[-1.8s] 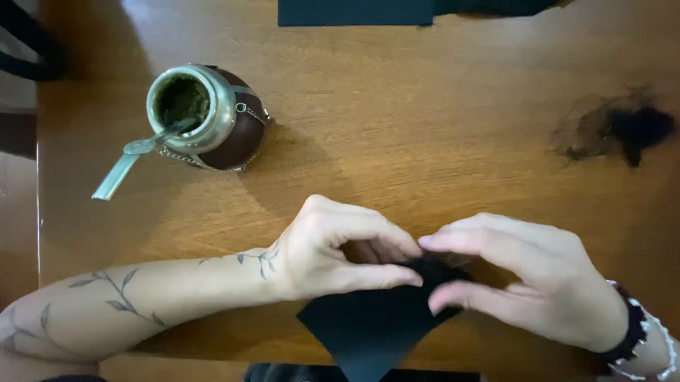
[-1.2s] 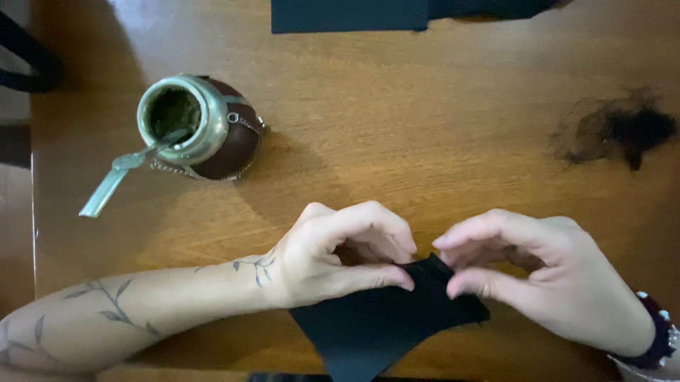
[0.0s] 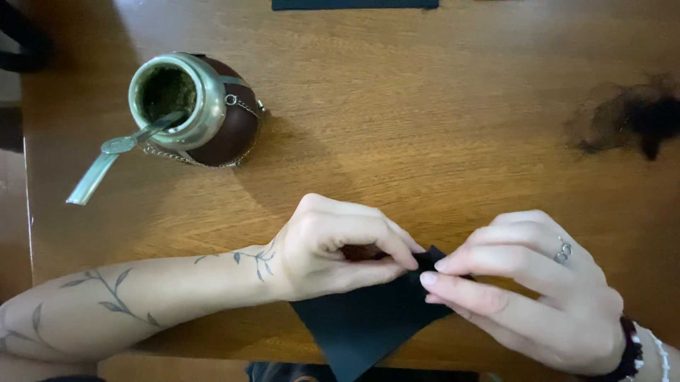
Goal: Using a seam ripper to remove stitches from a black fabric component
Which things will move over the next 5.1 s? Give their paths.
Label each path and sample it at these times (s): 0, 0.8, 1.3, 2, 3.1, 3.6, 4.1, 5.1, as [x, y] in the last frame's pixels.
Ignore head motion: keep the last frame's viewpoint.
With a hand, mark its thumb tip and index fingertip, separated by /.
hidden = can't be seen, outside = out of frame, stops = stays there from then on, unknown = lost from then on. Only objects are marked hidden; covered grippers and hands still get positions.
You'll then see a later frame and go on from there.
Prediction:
plain black fabric piece: [370, 313] [386, 303] [383, 303] [385, 305] [377, 305] [372, 314] [379, 336] [386, 343]
left hand: [405, 271]/[409, 266] [410, 258]/[409, 234] [412, 255]/[419, 230] [411, 259]/[428, 230] [412, 258]/[430, 234] [397, 279]/[417, 289] [393, 312]/[409, 311] [395, 284]/[427, 276]
right hand: [437, 291]/[430, 276] [488, 222]/[479, 219] [453, 248]/[449, 241] [487, 210]/[485, 219] [449, 237]/[452, 228] [623, 145]/[615, 148] [506, 285]/[494, 238] outside/[656, 116]

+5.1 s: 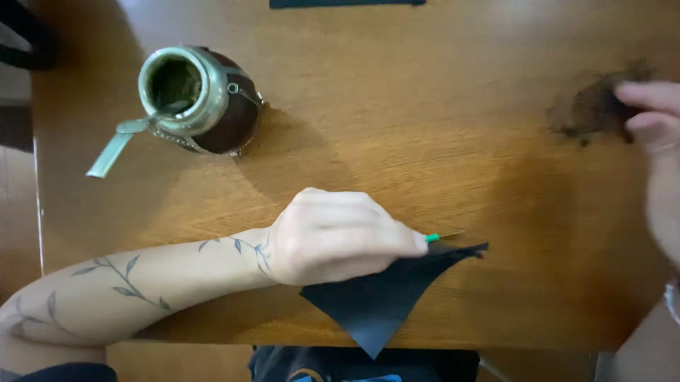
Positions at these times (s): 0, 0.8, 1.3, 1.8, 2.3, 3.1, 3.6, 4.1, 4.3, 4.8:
plain black fabric piece: [380, 295] outside outside outside stops
black fabric piece with strap: [346, 3] [346, 3] [346, 3] outside [488, 357] [394, 259] [383, 298] [379, 252] [382, 247] [385, 265]
green seam ripper: [430, 238] [430, 238] [430, 238] [430, 238] [430, 238] hidden hidden hidden [529, 188] [512, 182]
left hand: [390, 253]/[418, 245] [400, 214]/[409, 212] [404, 227]/[404, 232] [408, 228]/[408, 232] outside [383, 260]/[436, 205] [384, 302]/[434, 124] [395, 206]/[408, 183] [385, 205]/[415, 176] [394, 213]/[409, 209]
right hand: [652, 111]/[628, 102] outside outside outside [459, 341]/[456, 298] [425, 240]/[400, 179] [482, 194]/[458, 182] [482, 220]/[462, 205] [513, 197]/[488, 176] [470, 201]/[492, 177]

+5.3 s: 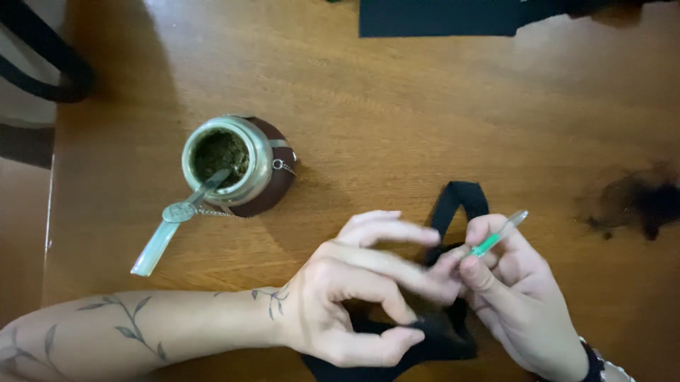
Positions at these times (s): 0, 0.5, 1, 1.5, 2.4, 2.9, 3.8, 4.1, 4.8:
black fabric piece with strap: [409, 348] [395, 362] outside hidden hidden hidden outside hidden hidden
green seam ripper: [490, 241] [504, 246] outside outside outside outside outside outside outside
left hand: [418, 337]/[394, 331] [423, 339]/[418, 308] [460, 319]/[472, 294] outside outside outside outside outside outside
right hand: [469, 263]/[471, 242] [473, 268]/[483, 246] [608, 305]/[647, 288] outside unknown

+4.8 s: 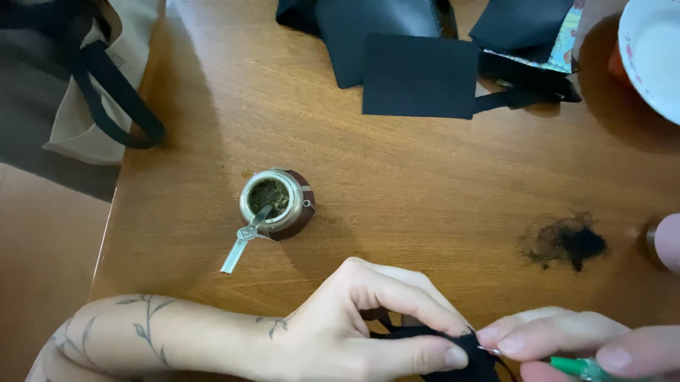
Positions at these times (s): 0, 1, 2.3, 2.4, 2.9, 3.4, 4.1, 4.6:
black fabric piece with strap: [463, 364] [453, 370] [451, 351] [451, 351] [446, 347] stops
green seam ripper: [582, 368] [547, 330] [578, 343] [576, 341] [561, 306] [574, 332] [569, 317] [569, 316]
left hand: [458, 360]/[472, 343] [457, 357]/[464, 344] [452, 327]/[464, 317] [451, 325]/[463, 316] [447, 319]/[460, 308] stops
right hand: [541, 369]/[576, 358] [508, 349]/[545, 319] [544, 335]/[584, 334] [542, 332]/[594, 332] [518, 317]/[556, 299] [546, 331]/[590, 325] [533, 319]/[575, 304] [536, 316]/[581, 301]

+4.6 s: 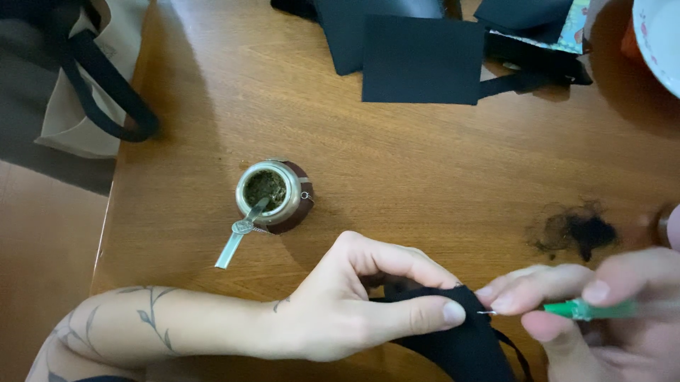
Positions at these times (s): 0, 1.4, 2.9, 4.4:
black fabric piece with strap: [450, 342] [449, 343] [437, 331] [442, 324]
green seam ripper: [580, 310] [563, 296] hidden [521, 328]
left hand: [452, 317]/[466, 302] [452, 314]/[463, 299] [449, 297]/[474, 291] [434, 295]/[466, 281]
right hand: [544, 310]/[593, 294] [525, 311]/[560, 292] unknown

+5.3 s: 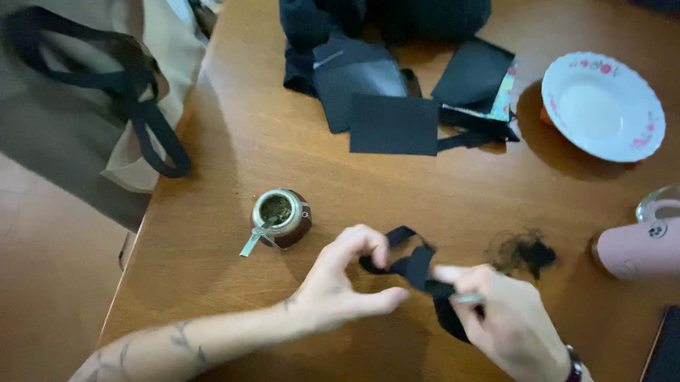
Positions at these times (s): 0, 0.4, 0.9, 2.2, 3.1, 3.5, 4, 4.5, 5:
black fabric piece with strap: [438, 292] [442, 299] [431, 303] [378, 342] [386, 346] [387, 351] [395, 355] [398, 348] [404, 337]
green seam ripper: [467, 299] outside [540, 312] [469, 324] [460, 318] [439, 307] [435, 301] [444, 303] [484, 288]
left hand: [402, 290]/[378, 269] [400, 325]/[383, 273] [386, 287]/[384, 306] [392, 330]/[394, 330] [397, 338]/[395, 335] [394, 338]/[391, 339] [403, 347]/[397, 342] [404, 338]/[396, 334] [410, 335]/[409, 330]
right hand: [456, 291]/[459, 293] [469, 351]/[464, 348] [471, 310]/[514, 332] [474, 335]/[474, 318] [452, 329]/[458, 312] [439, 316]/[439, 308] [436, 306]/[430, 303] [444, 307]/[441, 303] [485, 298]/[480, 286]

